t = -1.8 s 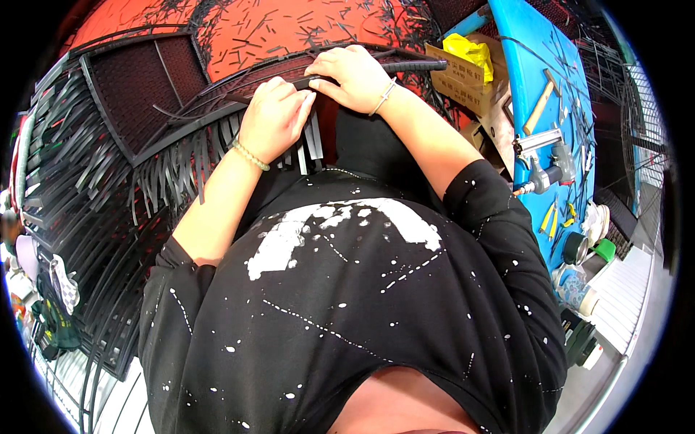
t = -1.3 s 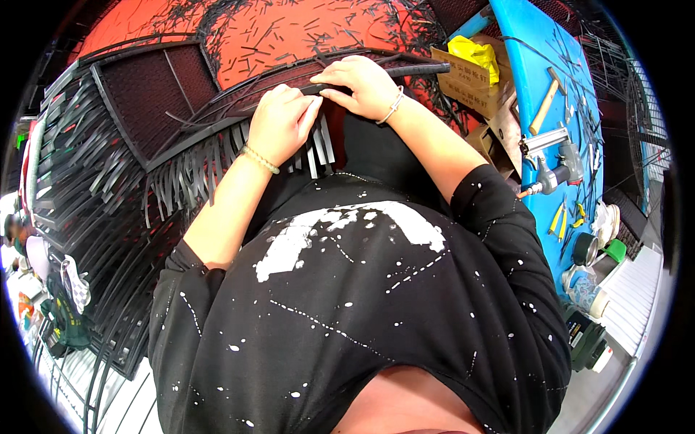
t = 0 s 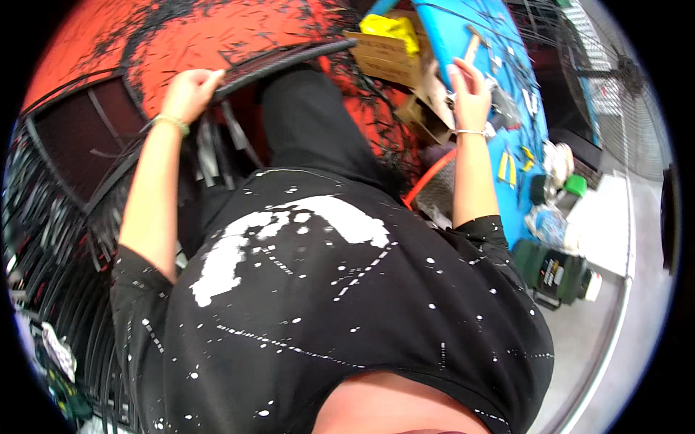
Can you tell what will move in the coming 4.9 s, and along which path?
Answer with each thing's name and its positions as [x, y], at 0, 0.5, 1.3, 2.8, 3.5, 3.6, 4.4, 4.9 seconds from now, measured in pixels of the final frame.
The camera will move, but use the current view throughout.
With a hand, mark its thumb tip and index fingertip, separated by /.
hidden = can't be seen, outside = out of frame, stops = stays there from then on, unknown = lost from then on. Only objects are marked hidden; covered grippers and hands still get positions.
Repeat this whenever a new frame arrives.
grey pneumatic staple gun: [498, 107] [493, 116] [316, 67] [445, 90] [483, 100] stops
yellow-handled snips: [507, 166] hidden hidden hidden hidden hidden [513, 164] [540, 144]
left hand: [222, 74]/[213, 86] [229, 68]/[222, 80] [232, 64]/[219, 81] [227, 70]/[220, 84] [217, 64]/[214, 84] [218, 63]/[214, 84] [223, 59]/[210, 85] [205, 51]/[221, 66]
right hand: [450, 68]/[455, 62] [508, 112]/[496, 114] [409, 70]/[408, 53] [488, 87]/[477, 81] [515, 96]/[502, 94] [512, 95]/[501, 98] [504, 156]/[521, 172] [545, 135]/[535, 137]

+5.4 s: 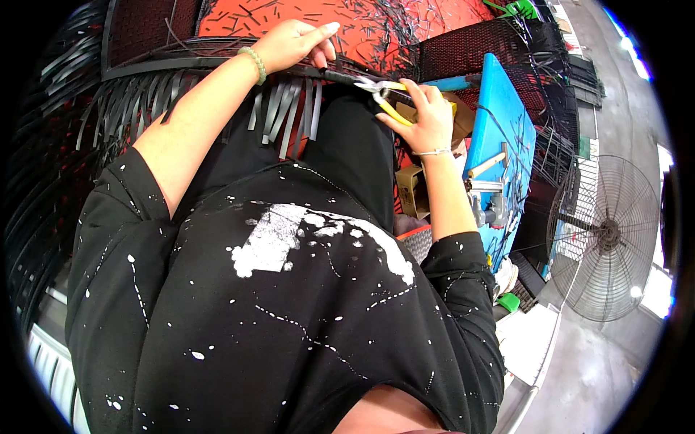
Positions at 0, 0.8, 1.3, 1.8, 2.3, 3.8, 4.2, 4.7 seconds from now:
yellow-handled snips: [387, 97] [359, 77] [500, 205] [496, 227] [487, 261] stops
black plastic rattan strip: hidden hidden hidden hidden [342, 58] [330, 47] [329, 58] [321, 71]
left hand: [336, 30]/[329, 57] [326, 19]/[328, 39] [323, 58]/[338, 46] [335, 85]/[344, 77] [351, 63]/[346, 92] [301, 90]/[302, 47] stops
right hand: [385, 115]/[408, 82] [360, 94]/[381, 72] [488, 198]/[505, 206] [487, 236]/[496, 256] [353, 94]/[358, 70] [333, 53]/[328, 40] [330, 51]/[324, 46] [322, 72]/[314, 69]

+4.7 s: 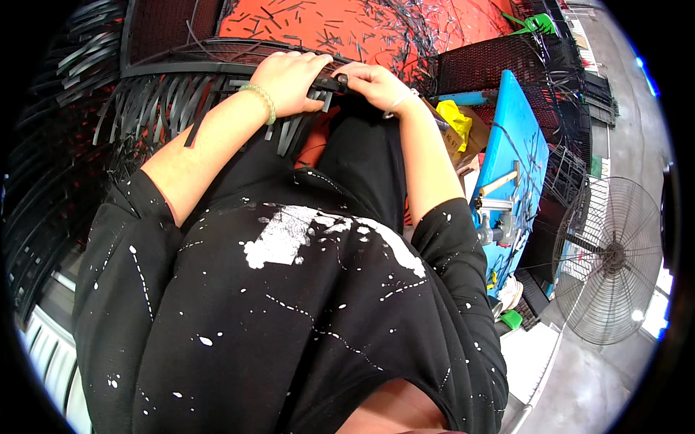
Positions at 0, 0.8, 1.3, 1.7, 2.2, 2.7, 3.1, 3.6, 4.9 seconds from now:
grey pneumatic staple gun: [496, 224] [496, 224] [496, 224] [496, 224] [496, 224] [496, 224] [496, 224] [496, 224] [507, 213]
black plastic rattan strip: [341, 80] [333, 85] [332, 85] [332, 84] [332, 84] [339, 84] [332, 61] [340, 61] [350, 57]
left hand: [317, 100]/[327, 59] [327, 114]/[332, 105] [326, 114]/[334, 102] [328, 111]/[334, 101] [332, 107]/[333, 99] [337, 92]/[327, 89] [342, 58]/[328, 60] [330, 66]/[316, 69] [336, 69]/[324, 64]
right hand: [342, 82]/[334, 78] [336, 94]/[336, 76] [335, 91]/[337, 74] [335, 90]/[337, 70] [333, 90]/[334, 77] [333, 91]/[333, 78] [331, 100]/[337, 76] [365, 114]/[382, 86] [506, 213]/[504, 212]

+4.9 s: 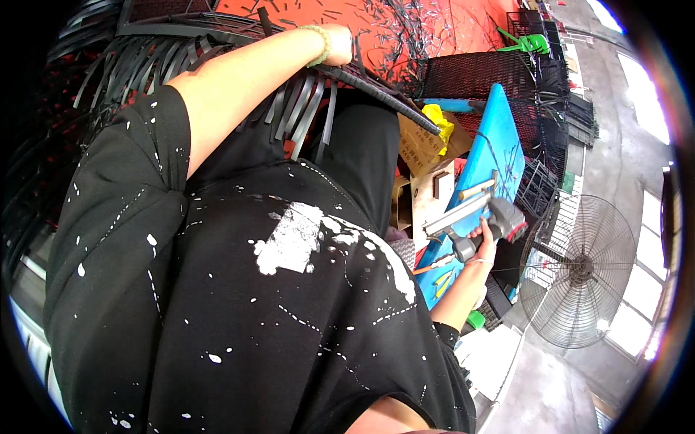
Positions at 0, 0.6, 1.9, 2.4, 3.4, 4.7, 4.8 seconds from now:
grey pneumatic staple gun: [484, 221] [380, 129] [381, 125] [483, 206] [477, 228] stops
yellow-handled snips: [443, 283] hidden hidden hidden hidden [390, 96] [387, 94]
black plastic rattan strip: [356, 52] hidden [357, 51] [359, 54] [341, 56] [350, 63] [347, 67]
left hand: [340, 62]/[328, 55] [340, 63]/[333, 59] [340, 59]/[334, 60] [345, 60]/[327, 63] [361, 21]/[349, 51] [371, 34]/[349, 60] [372, 35]/[348, 60]
right hand: [482, 221]/[480, 220] [394, 170]/[404, 133] [391, 169]/[402, 136] [488, 205]/[484, 195] [445, 262]/[448, 282] [374, 112]/[400, 90] [370, 110]/[396, 86]

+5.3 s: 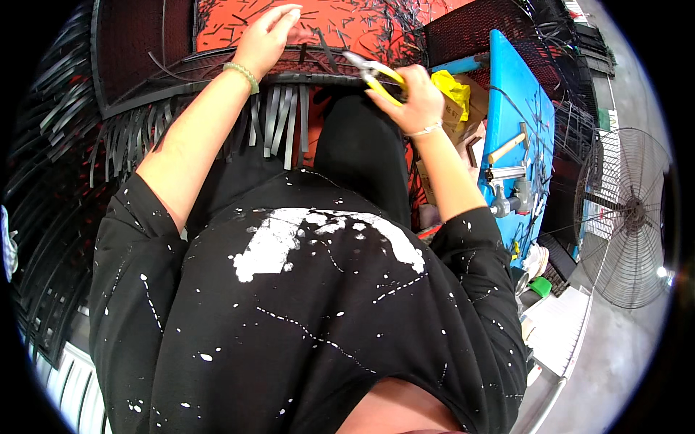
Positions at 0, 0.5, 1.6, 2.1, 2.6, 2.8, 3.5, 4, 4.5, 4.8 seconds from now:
yellow-handled snips: [376, 76] [515, 216] hidden hidden hidden [503, 241] stops
yellow pliers with green strap: [515, 250] hidden [326, 99] [304, 111] [304, 101] [306, 99] [515, 246] [514, 252] stops
left hand: [296, 14]/[303, 12] [316, 78]/[332, 51] [283, 68]/[296, 64] [280, 67]/[295, 63] [281, 65]/[295, 62] [280, 61]/[293, 58] [300, 85]/[297, 49] [306, 99]/[327, 82] [341, 81]/[331, 97] [351, 80]/[338, 105]
right hand: [372, 94]/[398, 77] [508, 206]/[524, 213] [358, 71]/[319, 119] [339, 85]/[299, 134] [331, 75]/[291, 115] [331, 79]/[302, 113] [525, 211]/[515, 210] [509, 211]/[520, 228] [345, 94]/[347, 64] [339, 84]/[340, 70]

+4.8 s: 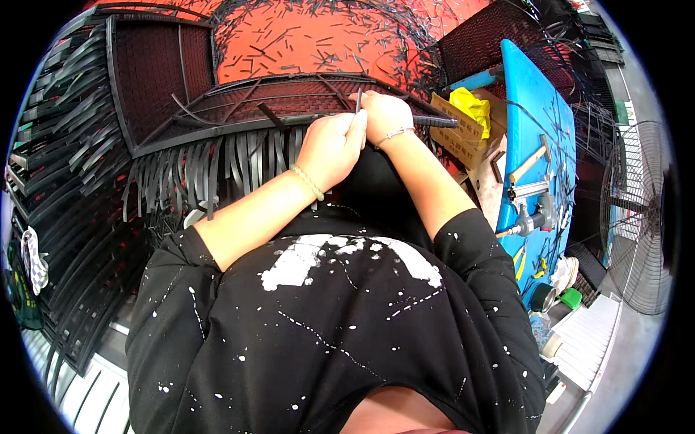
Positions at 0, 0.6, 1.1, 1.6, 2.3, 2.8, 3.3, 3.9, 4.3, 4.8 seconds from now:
black plastic rattan strip: [358, 102] [344, 66] [341, 72] [334, 95] [330, 111] [321, 119] [317, 120] [318, 119] [322, 110] [319, 94]
left hand: [365, 117]/[356, 142] [353, 87]/[357, 99] [327, 101]/[321, 89] [317, 133]/[308, 111] [318, 130]/[320, 109] [318, 138]/[319, 131] [309, 142]/[316, 127] [320, 140]/[316, 138] [321, 117]/[313, 117] [320, 94]/[309, 101]
right hand: [357, 116]/[357, 101] [344, 124]/[355, 96] [342, 92]/[333, 80] [329, 84]/[327, 84] [332, 109]/[326, 107] [333, 131]/[324, 108] [327, 122]/[324, 106] [324, 121]/[322, 108] [327, 126]/[323, 108] [326, 130]/[324, 106]

